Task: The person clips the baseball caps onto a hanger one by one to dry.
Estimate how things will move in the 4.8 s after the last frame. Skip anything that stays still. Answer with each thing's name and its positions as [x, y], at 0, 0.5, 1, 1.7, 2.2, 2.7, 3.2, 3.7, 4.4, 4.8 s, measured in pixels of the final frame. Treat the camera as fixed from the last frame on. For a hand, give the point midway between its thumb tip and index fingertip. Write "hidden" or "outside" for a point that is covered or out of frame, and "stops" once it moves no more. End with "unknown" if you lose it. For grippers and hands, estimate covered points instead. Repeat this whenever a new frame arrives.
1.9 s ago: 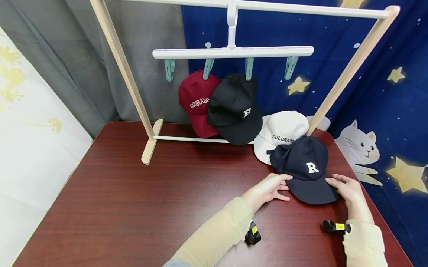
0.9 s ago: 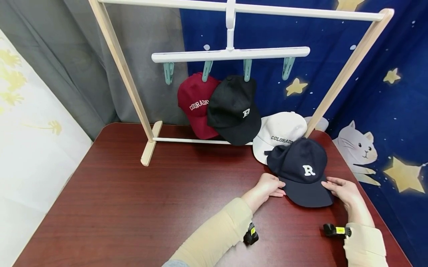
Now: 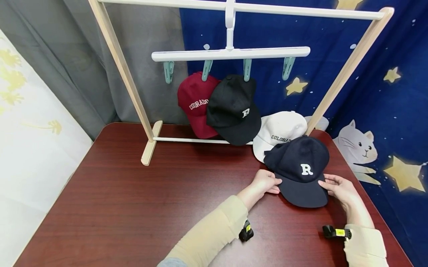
navy baseball cap with white R: [302, 171] [299, 168] [298, 165] [295, 160] [293, 156] [288, 151] [279, 149] [265, 145] [245, 144] [235, 143]
left hand: [275, 182] [272, 179] [269, 176] [263, 171] [260, 167] [255, 162] [245, 160] [231, 157] [212, 156] [202, 156]
right hand: [318, 179] [317, 176] [315, 174] [313, 169] [312, 165] [309, 162] [301, 159] [288, 156] [269, 153] [259, 153]

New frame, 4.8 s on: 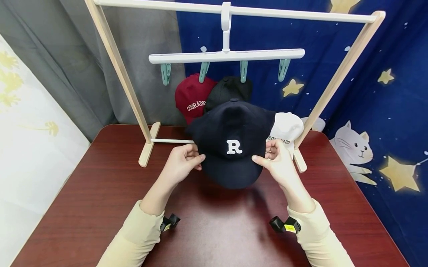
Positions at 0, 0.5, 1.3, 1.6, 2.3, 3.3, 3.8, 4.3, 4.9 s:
navy baseball cap with white R: [232, 144] [218, 146] [202, 148] [196, 150] [187, 148] [182, 143] [180, 137] [180, 134] [181, 132]
left hand: [199, 157] [186, 159] [171, 161] [165, 161] [158, 158] [153, 150] [153, 145] [153, 141] [155, 140]
right hand: [256, 153] [243, 155] [228, 156] [222, 158] [210, 157] [200, 154] [197, 150] [195, 147] [196, 144]

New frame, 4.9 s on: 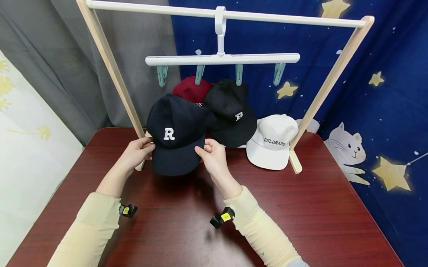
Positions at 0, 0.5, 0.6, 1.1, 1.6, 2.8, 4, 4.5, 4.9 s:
left hand: [150, 143] [151, 141] [151, 141] [151, 140] [148, 132] [140, 96] [148, 77] [152, 73] [154, 72]

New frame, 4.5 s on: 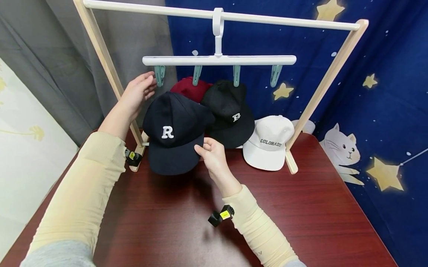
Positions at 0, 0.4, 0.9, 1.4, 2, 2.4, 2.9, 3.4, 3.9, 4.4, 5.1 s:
navy baseball cap with white R: [175, 132] [173, 133] [171, 135] [168, 136] [166, 136] [165, 135] [165, 134] [165, 132] stops
left hand: [149, 73] [151, 72] [152, 73] [153, 73] [154, 74] [154, 75] [155, 76] [155, 78] [158, 79] stops
right hand: [190, 145] [189, 145] [187, 147] [185, 147] [184, 147] [184, 145] [183, 144] [185, 140] [185, 141] [182, 143] [181, 146]

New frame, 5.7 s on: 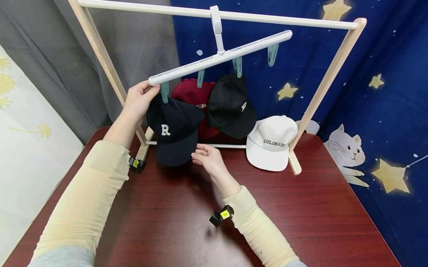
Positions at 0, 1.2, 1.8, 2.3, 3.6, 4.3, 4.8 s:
left hand: [156, 84] [146, 96] [156, 102] [182, 114] [225, 144] [233, 149] [236, 150]
right hand: [189, 150] [204, 151] [221, 150] [240, 148] [279, 154] [286, 154] [286, 154]

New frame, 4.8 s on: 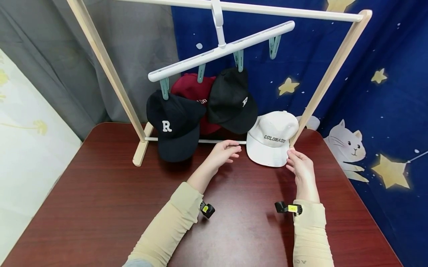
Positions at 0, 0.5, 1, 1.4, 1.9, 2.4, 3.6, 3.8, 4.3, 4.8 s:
left hand: [236, 146] [238, 146] [237, 147] [239, 147] [238, 148] [239, 147] [242, 150] [242, 151] [244, 153] [245, 154]
right hand: [287, 151] [287, 151] [288, 151] [288, 153] [287, 154] [286, 154] [284, 155] [283, 156] [284, 159] [282, 160]

